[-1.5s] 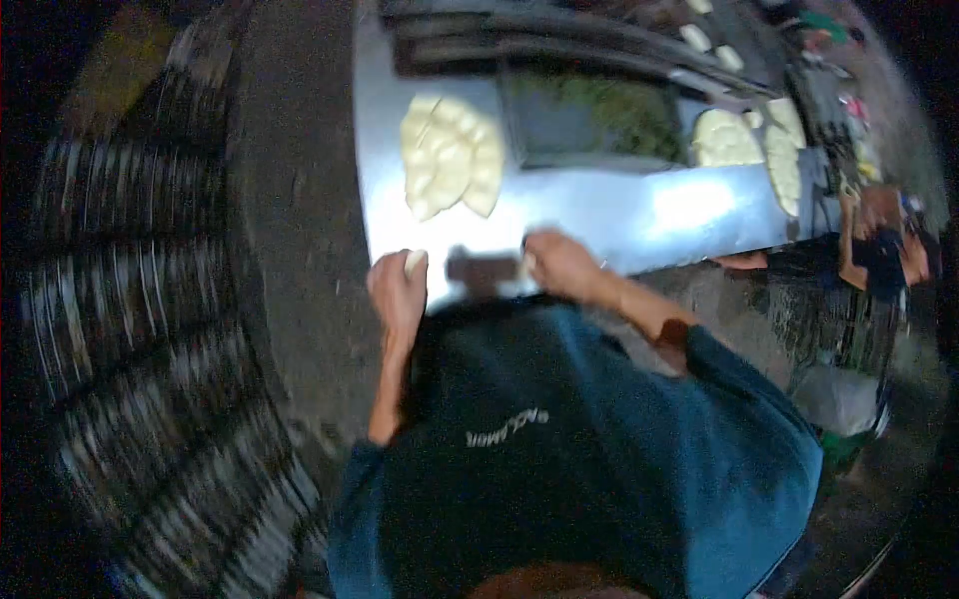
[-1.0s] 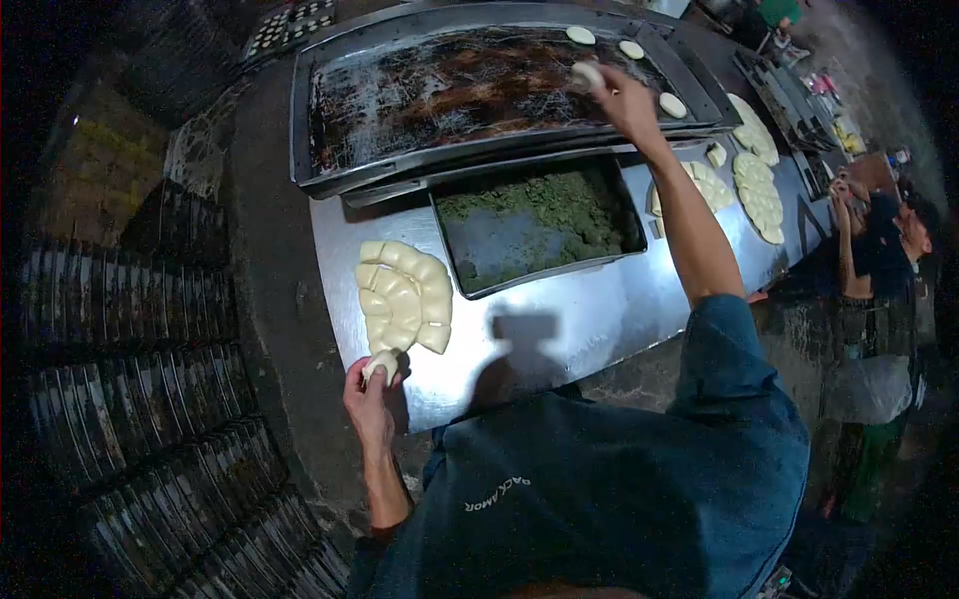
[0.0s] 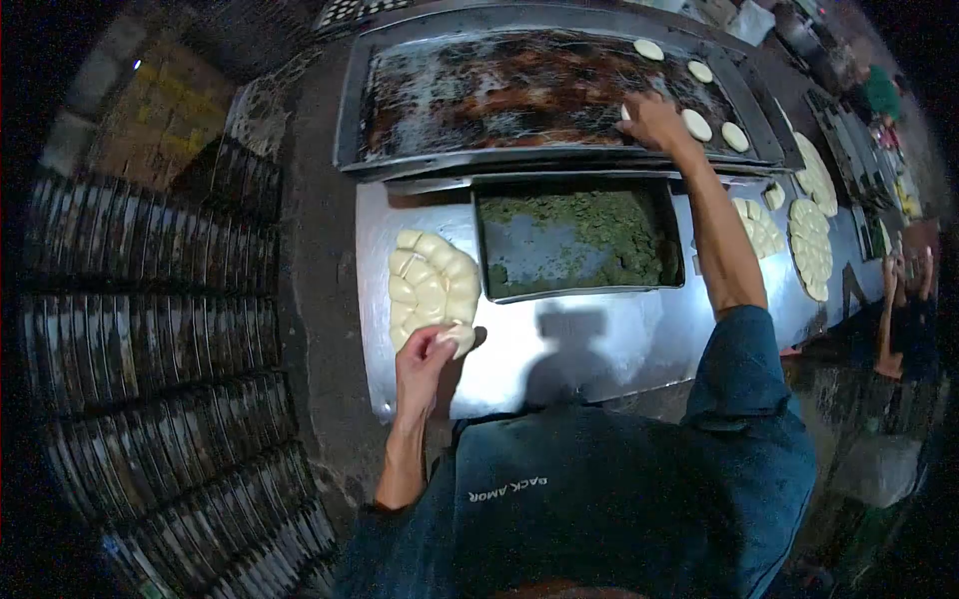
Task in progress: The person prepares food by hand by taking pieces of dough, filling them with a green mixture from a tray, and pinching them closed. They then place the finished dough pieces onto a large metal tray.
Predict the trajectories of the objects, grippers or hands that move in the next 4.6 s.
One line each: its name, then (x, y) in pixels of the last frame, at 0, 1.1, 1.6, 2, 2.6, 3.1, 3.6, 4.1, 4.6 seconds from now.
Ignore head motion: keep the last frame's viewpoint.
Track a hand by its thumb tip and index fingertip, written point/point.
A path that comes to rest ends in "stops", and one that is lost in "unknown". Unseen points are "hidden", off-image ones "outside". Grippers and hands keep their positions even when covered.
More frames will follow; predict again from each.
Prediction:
pale dough piece: (456, 340) (442, 341) (476, 296) (455, 312) (422, 352) (416, 345) (424, 340) (498, 389) (508, 357)
left hand: (449, 340)/(444, 325) (445, 345)/(451, 336) (470, 297)/(476, 291) (442, 312)/(456, 308) (412, 380)/(411, 348) (384, 315)/(426, 328) (396, 319)/(420, 321) (400, 397)/(409, 385) (334, 417)/(339, 407)
right hand: (616, 121)/(623, 97) (555, 306)/(555, 300) (624, 252)/(630, 242) (461, 311)/(461, 291) (433, 390)/(417, 367) (420, 383)/(413, 371) (421, 361)/(410, 342) (501, 406)/(499, 401) (443, 370)/(438, 337)

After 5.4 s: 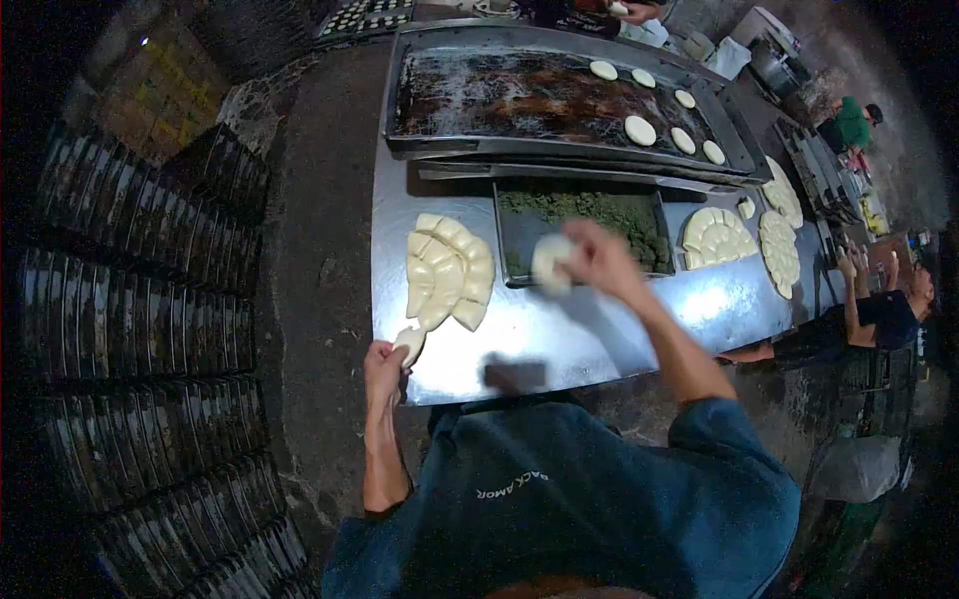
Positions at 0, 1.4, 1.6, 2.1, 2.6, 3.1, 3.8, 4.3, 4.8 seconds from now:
pale dough piece: (553, 264) (575, 129) stops
pale dough piece: (409, 344) (458, 331) (469, 307) (516, 264) (470, 299) (456, 316) (456, 309) (511, 367) (513, 374)
left hand: (406, 347)/(399, 350) (465, 323)/(469, 314) (475, 305)/(470, 296) (513, 258)/(521, 260) (471, 309)/(470, 284) (431, 281)/(469, 298) (437, 294)/(468, 306) (369, 383)/(374, 374) (362, 392)/(366, 384)
right hand: (560, 263)/(565, 232) (546, 313)/(543, 295) (657, 251)/(657, 240) (533, 274)/(531, 250) (485, 326)/(472, 308) (468, 324)/(466, 302) (469, 335)/(458, 325) (509, 375)/(505, 361) (468, 348)/(464, 314)

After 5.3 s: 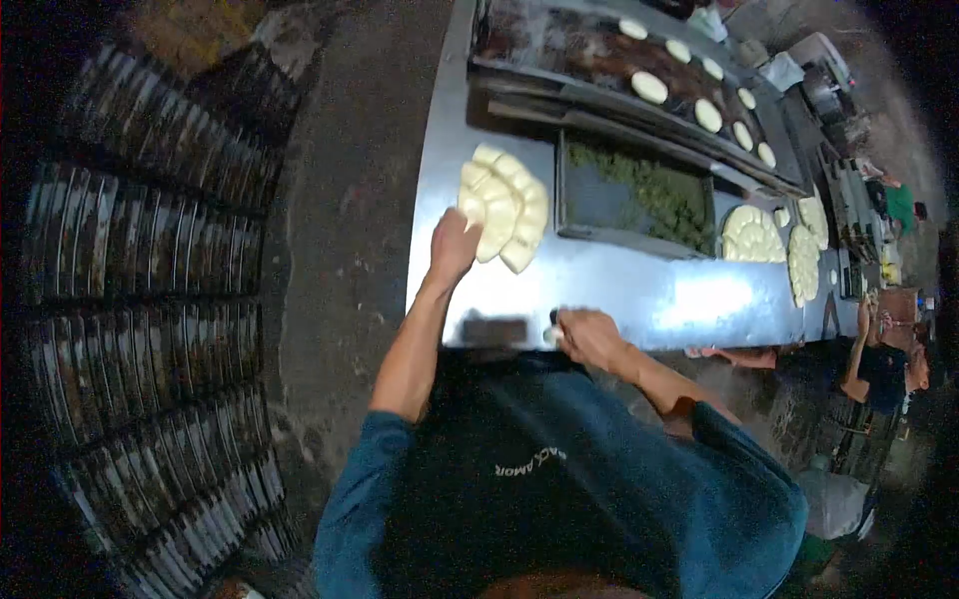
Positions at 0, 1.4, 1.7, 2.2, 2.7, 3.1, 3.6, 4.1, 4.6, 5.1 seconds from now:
pale dough piece: (554, 334) (583, 69) stops
pale dough piece: (470, 214) (551, 248) (515, 265) (557, 241) (524, 246) (507, 287) (529, 258) (540, 231) (525, 311) hidden
left hand: (472, 225)/(459, 225) (532, 242)/(540, 236) (522, 273)/(520, 266) (558, 234)/(559, 227) (529, 245)/(529, 225) (494, 302)/(500, 269) (507, 226)/(546, 243) (513, 198)/(557, 211) (511, 290)/(523, 299) (337, 337)/(341, 330)
right hand: (558, 332)/(563, 311) (580, 276)/(578, 259) (654, 242)/(650, 223) (672, 223)/(675, 203) (544, 240)/(536, 228) (538, 311)/(523, 288) (549, 268)/(555, 255) (560, 238)/(567, 223) (540, 330)/(531, 317) (507, 293)/(505, 263)

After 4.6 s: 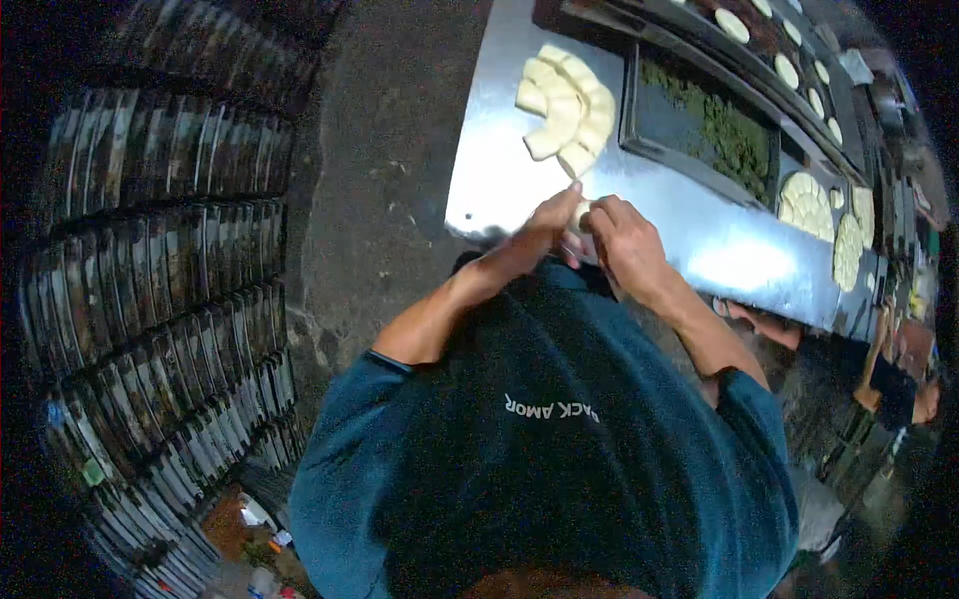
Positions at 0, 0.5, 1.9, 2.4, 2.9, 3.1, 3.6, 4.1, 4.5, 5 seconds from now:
pale dough piece: (583, 216) hidden outside stops
pale dough piece: hidden hidden (471, 209) (634, 105) (632, 153) (628, 162) (659, 138) (601, 139) (607, 138) (590, 104)
left hand: (573, 188)/(582, 203) (367, 226)/(372, 220) (456, 208)/(453, 198) (580, 88)/(583, 102) (598, 144)/(605, 144) (598, 162)/(590, 148) (626, 132)/(626, 129) (602, 135)/(600, 114) (580, 154)/(576, 109) (543, 58)/(587, 98)
right hand: (599, 238)/(591, 221) (564, 195)/(566, 162) outside (606, 104)/(600, 99) (609, 209)/(612, 194) (736, 162)/(744, 160) (745, 144)/(747, 136) (613, 120)/(607, 109) (615, 162)/(616, 142) (589, 138)/(592, 120)

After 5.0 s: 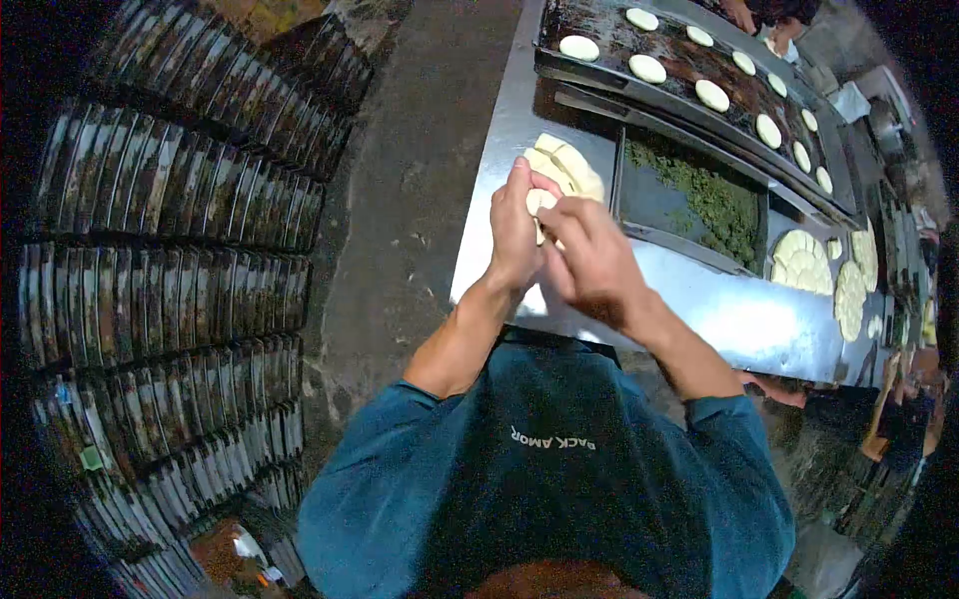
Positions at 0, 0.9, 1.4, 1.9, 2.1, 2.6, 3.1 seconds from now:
pale dough piece: (541, 210) (580, 311) (579, 319) (578, 326) (577, 329) outside (587, 2)
pale dough piece: hidden (528, 188) (528, 188) (528, 188) (526, 186) (473, 269) (487, 202)
left hand: (519, 163)/(558, 195) (454, 210)/(457, 207) (402, 314)/(404, 311) (429, 236)/(425, 230) (516, 184)/(502, 183) (478, 271)/(464, 261) (481, 214)/(476, 191)
right hand: (552, 234)/(551, 219) (594, 324)/(585, 315) (544, 266)/(550, 236) (554, 280)/(562, 244) (583, 327)/(589, 303) outside (504, 176)/(497, 158)

